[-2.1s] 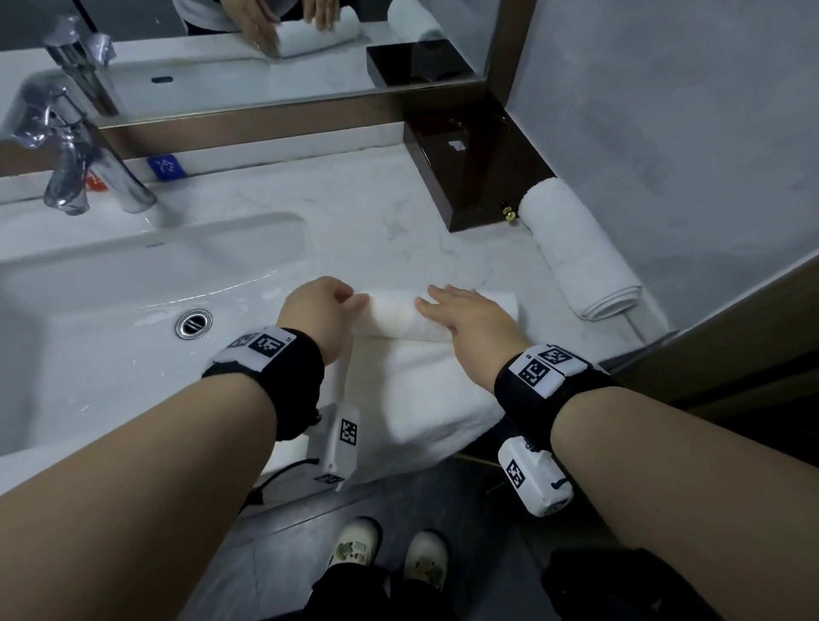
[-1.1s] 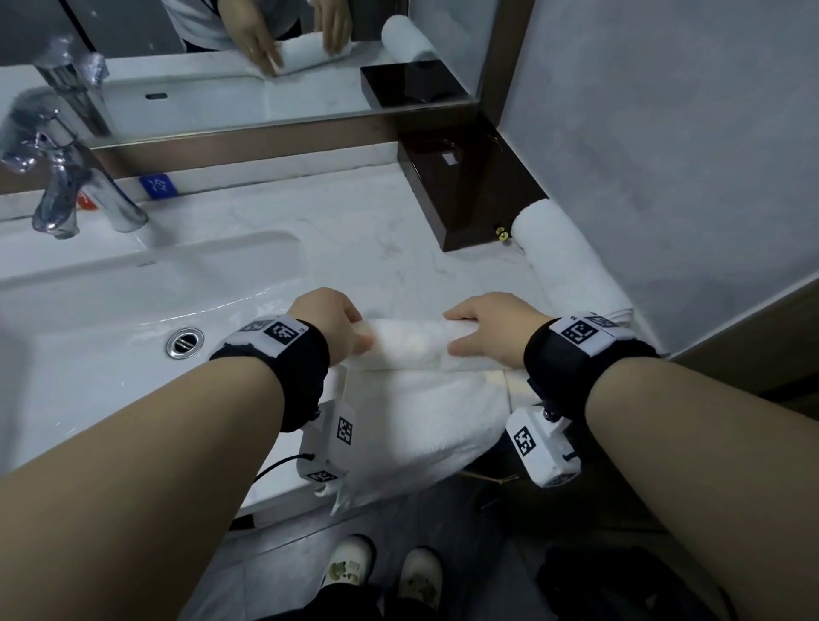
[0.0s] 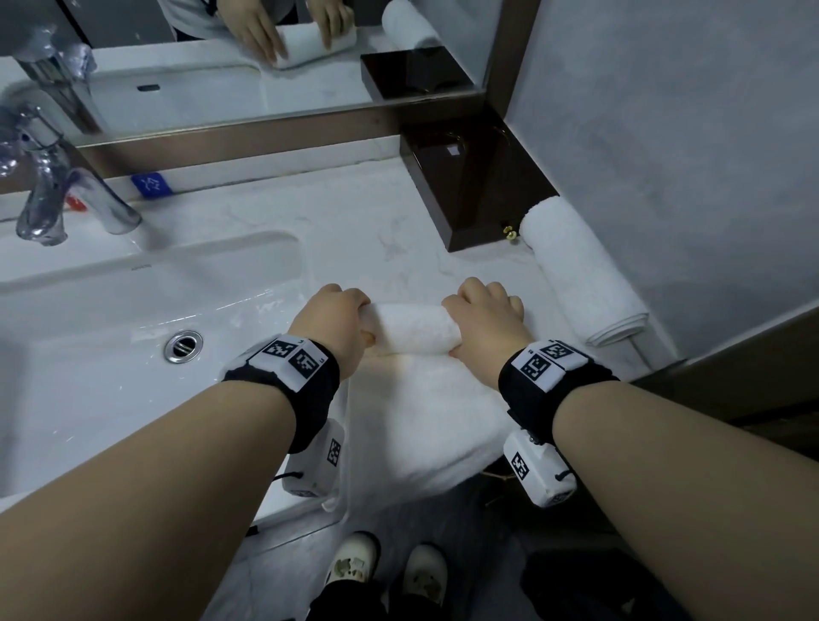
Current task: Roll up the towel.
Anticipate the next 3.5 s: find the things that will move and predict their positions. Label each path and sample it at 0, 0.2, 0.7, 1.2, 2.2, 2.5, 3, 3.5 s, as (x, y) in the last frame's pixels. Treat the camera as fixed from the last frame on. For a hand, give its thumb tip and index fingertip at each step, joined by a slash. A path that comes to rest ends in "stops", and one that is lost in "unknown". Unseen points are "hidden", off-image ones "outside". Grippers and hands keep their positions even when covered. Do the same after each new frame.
white towel: (412, 359) (412, 359) (409, 367) (412, 379) (419, 379) (416, 369) stops
left hand: (369, 331)/(368, 304) (369, 337)/(364, 307) (366, 354)/(360, 330) (358, 365)/(364, 346) (378, 378)/(376, 350) (357, 351)/(363, 324) (376, 359)/(383, 313) (384, 348)/(372, 322)
right hand: (455, 342)/(450, 318) (462, 345)/(449, 318) (443, 333)/(443, 299) (441, 364)/(446, 335) (444, 372)/(450, 342) (439, 348)/(449, 312) (444, 359)/(447, 322) (448, 351)/(444, 315)

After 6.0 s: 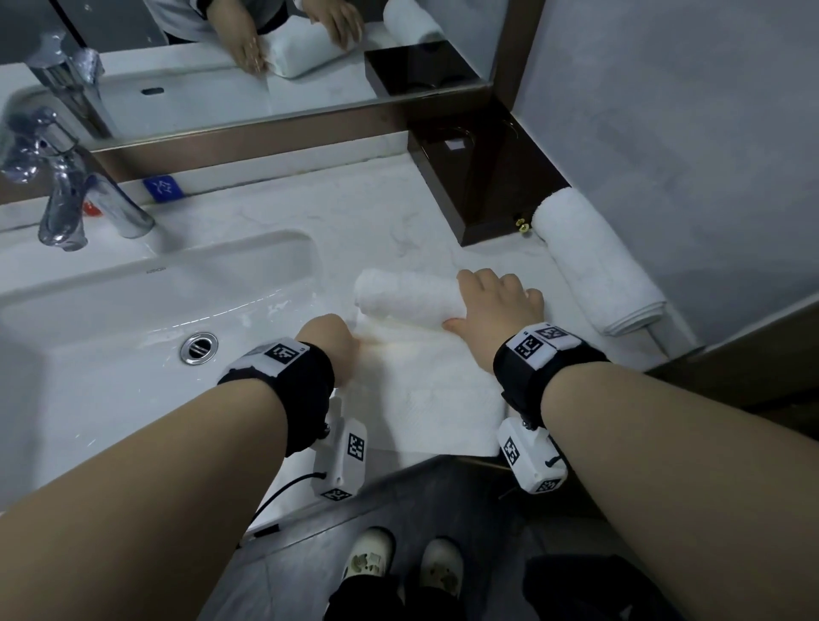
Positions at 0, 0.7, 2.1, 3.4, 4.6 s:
white towel: (427, 333) (419, 340) (411, 362) (385, 358) (393, 378)
left hand: (349, 334)/(356, 345) (357, 365)/(344, 375) (347, 386)/(336, 384) (363, 326)/(367, 286) (360, 406)/(382, 338)
right hand: (446, 314)/(463, 285) (448, 342)/(466, 281) (449, 362)/(472, 337) (465, 389)/(430, 357) (420, 413)/(427, 357)

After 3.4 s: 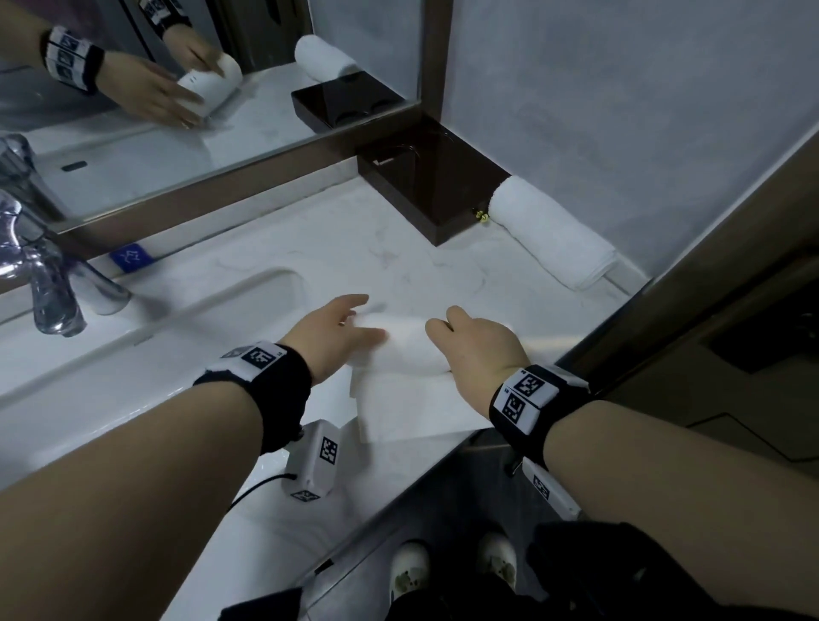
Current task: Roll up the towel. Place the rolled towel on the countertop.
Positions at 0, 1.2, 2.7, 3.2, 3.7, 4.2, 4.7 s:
white towel: (409, 356) (421, 372) (439, 332) (455, 277) (480, 279) (489, 261) (487, 251)
left hand: (384, 332)/(372, 298) (399, 405)/(400, 340) (424, 347)/(415, 321) (462, 319)/(441, 325) (442, 343)/(445, 312) (417, 340)/(407, 292) (418, 349)/(404, 274)
right hand: (488, 361)/(449, 344) (454, 395)/(443, 346) (484, 344)/(448, 293) (452, 294)/(479, 265) (483, 310)/(503, 246) (508, 289)/(505, 227) (515, 284)/(511, 227)

